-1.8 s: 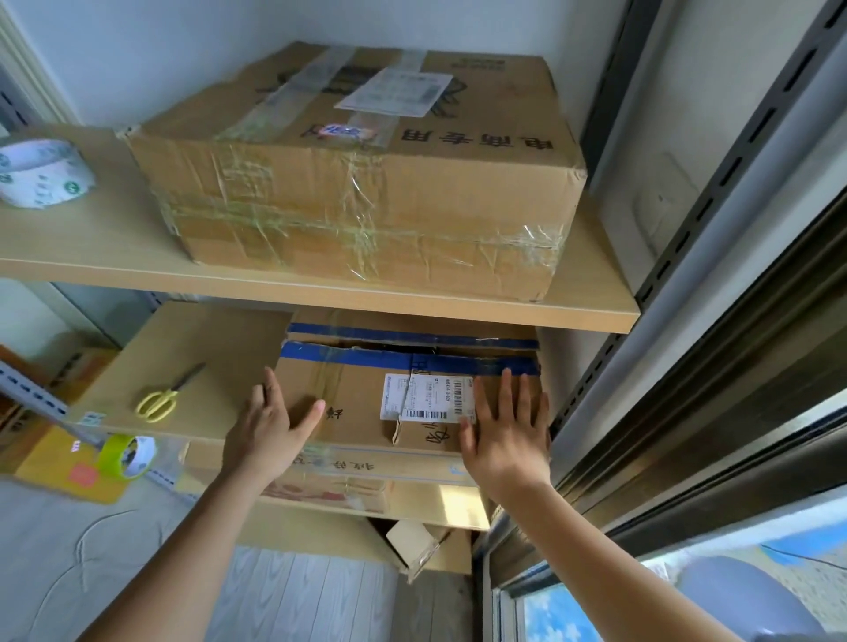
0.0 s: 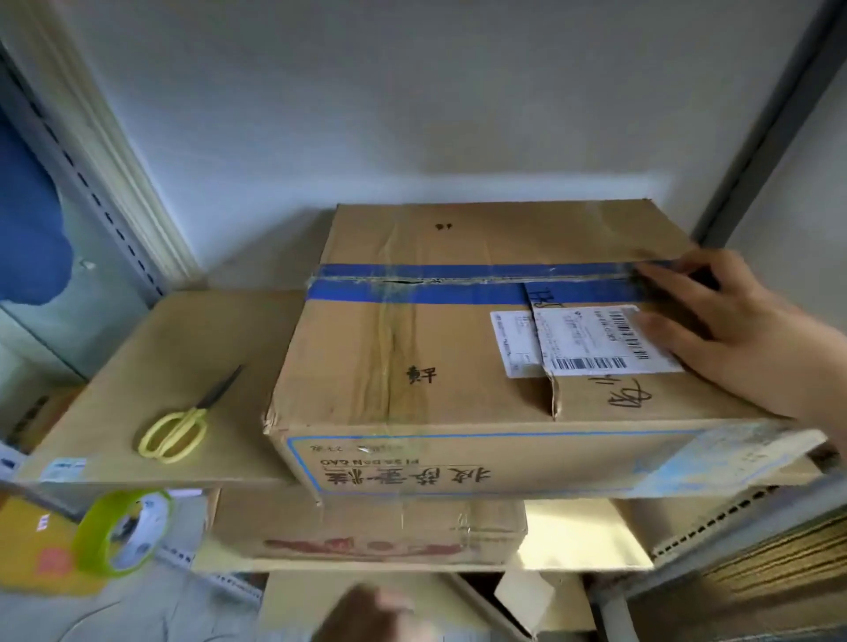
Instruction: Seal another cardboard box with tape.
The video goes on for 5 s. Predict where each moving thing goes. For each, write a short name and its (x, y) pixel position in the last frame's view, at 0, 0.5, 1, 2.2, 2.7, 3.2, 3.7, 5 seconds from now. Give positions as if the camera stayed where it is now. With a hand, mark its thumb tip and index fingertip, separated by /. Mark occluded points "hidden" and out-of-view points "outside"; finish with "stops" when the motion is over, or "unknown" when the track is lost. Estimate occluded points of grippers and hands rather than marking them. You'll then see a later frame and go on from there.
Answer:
cardboard box with blue stripes and shipping label: hidden hidden (541, 354) (541, 354) (491, 372) (368, 415) (396, 377) (333, 410)
yellow-handled scissors: (189, 418) (189, 418) (189, 418) (488, 498) (661, 479) (403, 355) (394, 315) (743, 229)

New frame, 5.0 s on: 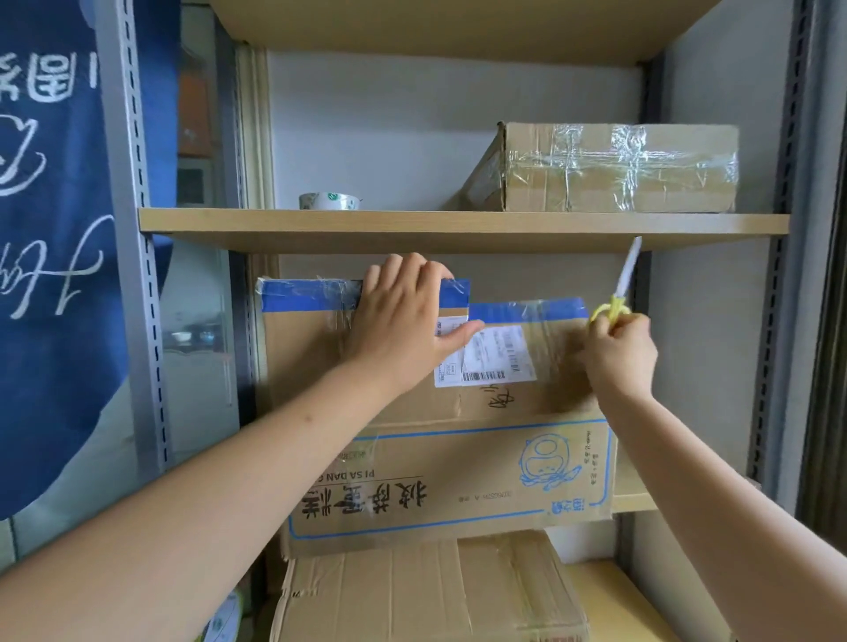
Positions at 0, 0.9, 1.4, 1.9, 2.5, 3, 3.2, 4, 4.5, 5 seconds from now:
cardboard box with blue stripes and shipping label: (443, 430) (444, 413) (455, 410) (434, 411) (433, 433) stops
yellow-handled scissors: (618, 300) (623, 408) (610, 459) hidden hidden hidden hidden (617, 465) stops
yellowish roll of packing tape: (224, 619) (224, 619) (224, 619) (224, 619) (224, 619) (206, 641) outside (179, 641) (427, 558) (489, 480)
left hand: (478, 317)/(438, 284) (474, 300)/(467, 296) (479, 303)/(476, 290) (332, 306)/(341, 282) (222, 403)/(203, 376) (211, 563)/(167, 608) (210, 586)/(207, 595) (213, 532)/(221, 556) (422, 468)/(417, 505) (463, 415)/(449, 434)
right hand: (608, 310)/(610, 320) (625, 407)/(631, 414) (636, 444)/(635, 437) (450, 274)/(457, 279) (478, 320)/(477, 307) (259, 529)/(270, 544) (229, 553)/(239, 594) (228, 482)/(229, 483) (429, 387)/(410, 384) (453, 320)/(446, 319)

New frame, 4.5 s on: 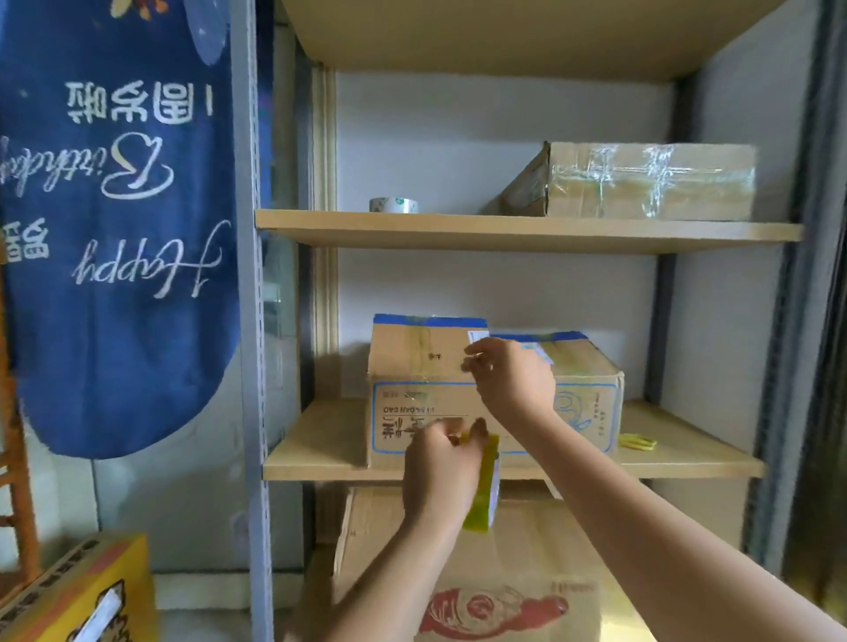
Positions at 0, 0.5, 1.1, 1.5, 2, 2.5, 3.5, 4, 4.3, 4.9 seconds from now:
cardboard box with blue stripes and shipping label: (476, 397) (476, 397) (489, 401) (489, 406) (484, 391) (486, 381) (490, 383) (483, 391) (486, 387) (495, 388)
yellowish roll of packing tape: (483, 482) (530, 428) (512, 416) (525, 395) (527, 400) (520, 369) (515, 371) (507, 359) (507, 363) (522, 455)
left hand: (480, 415)/(474, 444) (510, 380)/(495, 397) (495, 338)/(484, 345) (490, 337)/(482, 342) (503, 298)/(508, 301) (506, 282)/(513, 281) (513, 273)/(504, 273) (521, 285)/(515, 289) (531, 288)/(524, 294) (518, 305)/(515, 300)
right hand: (482, 357)/(466, 355) (502, 305)/(496, 304) (517, 307)/(504, 295) (537, 293)/(524, 290) (518, 288)/(508, 296) (516, 249)/(514, 249) (509, 265)/(542, 273) (494, 363)/(513, 366) (492, 386)/(506, 400) (512, 418)/(508, 465)

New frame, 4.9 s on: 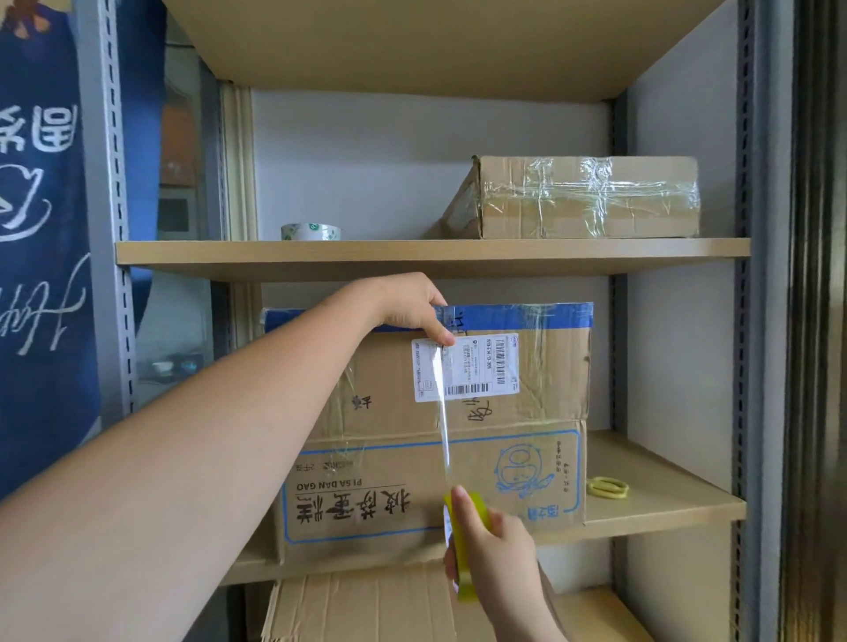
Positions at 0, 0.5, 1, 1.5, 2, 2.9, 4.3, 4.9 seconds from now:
cardboard box with blue stripes and shipping label: (430, 450) (434, 442) (432, 463) (422, 470) stops
yellow-handled scissors: (606, 487) (606, 487) (606, 487) (603, 487) (600, 487) (559, 477) (217, 512) (236, 519)
yellowish roll of packing tape: (464, 543) (462, 542) (459, 542) (473, 562) (473, 562) (473, 549) (146, 636) (277, 544)
left hand: (455, 344)/(451, 337) (449, 341)/(447, 309) (462, 429)/(465, 400) (501, 425)/(504, 407) (509, 421)/(527, 422) (493, 490)/(473, 489) (159, 563)/(176, 561) (277, 486)/(303, 485)
right hand: (454, 488)/(452, 553) (436, 464)/(444, 500) (434, 462)/(440, 507) (577, 469)/(560, 507) (599, 487)/(609, 488) (522, 482)/(547, 511) (230, 517)/(228, 515) (297, 462)/(292, 465)

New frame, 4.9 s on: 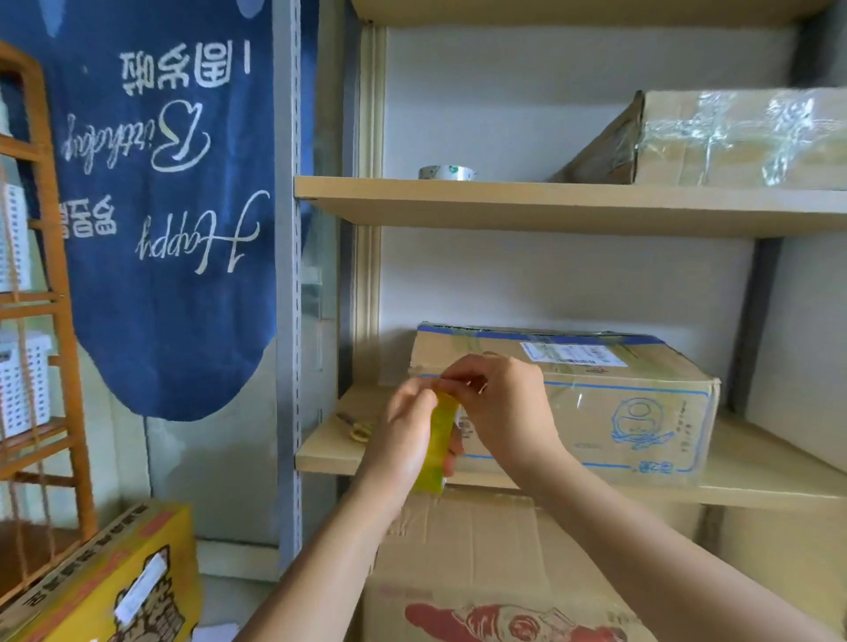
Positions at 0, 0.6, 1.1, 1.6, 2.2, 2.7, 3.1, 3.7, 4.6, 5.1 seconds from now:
cardboard box with blue stripes and shipping label: (569, 404) (555, 413) (553, 419) (554, 405) (553, 388) (563, 413) (554, 413) (545, 417) (545, 417) (549, 425)
yellowish roll of packing tape: (435, 442) (647, 462) (641, 458) (640, 474) (629, 429) (760, 557) (614, 469) (597, 465) (609, 518) (577, 633)
left hand: (431, 397)/(453, 399) (606, 404)/(583, 346) (580, 399)/(568, 368) (540, 341)/(515, 363) (593, 295)/(571, 285) (615, 424)/(583, 359) (582, 397)/(570, 366) (638, 445)/(635, 486) (626, 481)/(647, 516) (610, 586)/(605, 630)
right hand: (445, 381)/(442, 382) (638, 419)/(638, 425) (638, 409)/(640, 412) (619, 405)/(620, 409) (621, 381)/(629, 382) (687, 447)/(707, 453) (610, 398)/(608, 406) (575, 357)/(575, 359) (539, 357)/(548, 371) (533, 359)/(550, 383)

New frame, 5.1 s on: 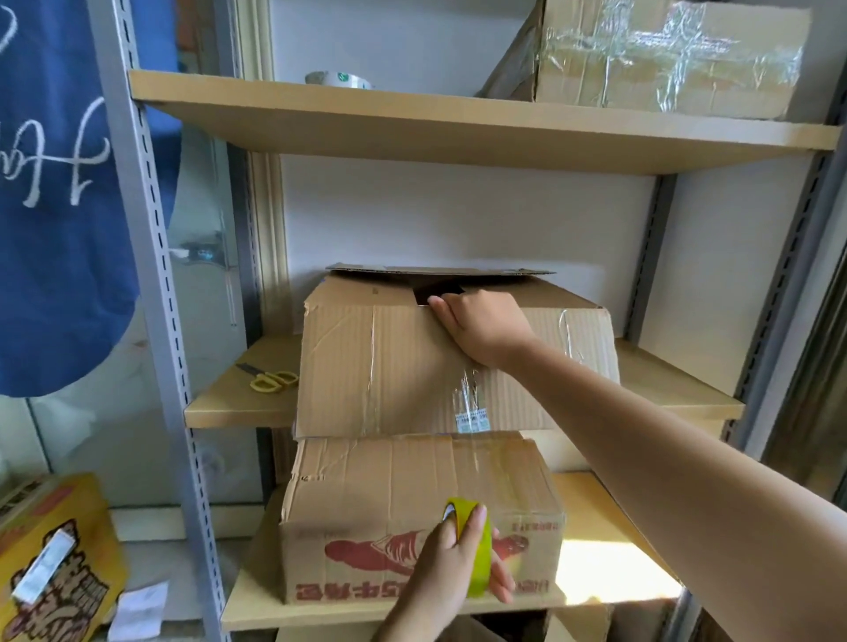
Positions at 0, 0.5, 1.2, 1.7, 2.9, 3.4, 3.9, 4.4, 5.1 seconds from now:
cardboard box with blue stripes and shipping label: (450, 360) (454, 358) (474, 353) (460, 347) stops
yellow-handled scissors: (267, 379) (267, 379) (267, 379) (278, 402) (585, 504) (529, 471) (462, 503) (271, 383) hidden
yellowish roll of packing tape: (468, 545) (466, 540) (460, 523) (460, 523) (469, 515) (490, 533) (416, 571) (200, 509) (237, 470)
left hand: (498, 501)/(495, 539) (483, 493)/(487, 529) (321, 419)/(322, 411) (290, 401)/(299, 402) (470, 470)/(436, 448) (496, 480)/(503, 488) (415, 517)/(420, 522) (206, 452)/(215, 452) (228, 412)/(235, 423)
right hand: (432, 295)/(452, 319) (439, 442)/(441, 362) (446, 426)/(456, 369) (254, 391)/(262, 379) (586, 543)/(594, 528) (533, 490)/(533, 468) (476, 517)/(474, 499) (275, 382)/(287, 376) (234, 392)/(235, 398)

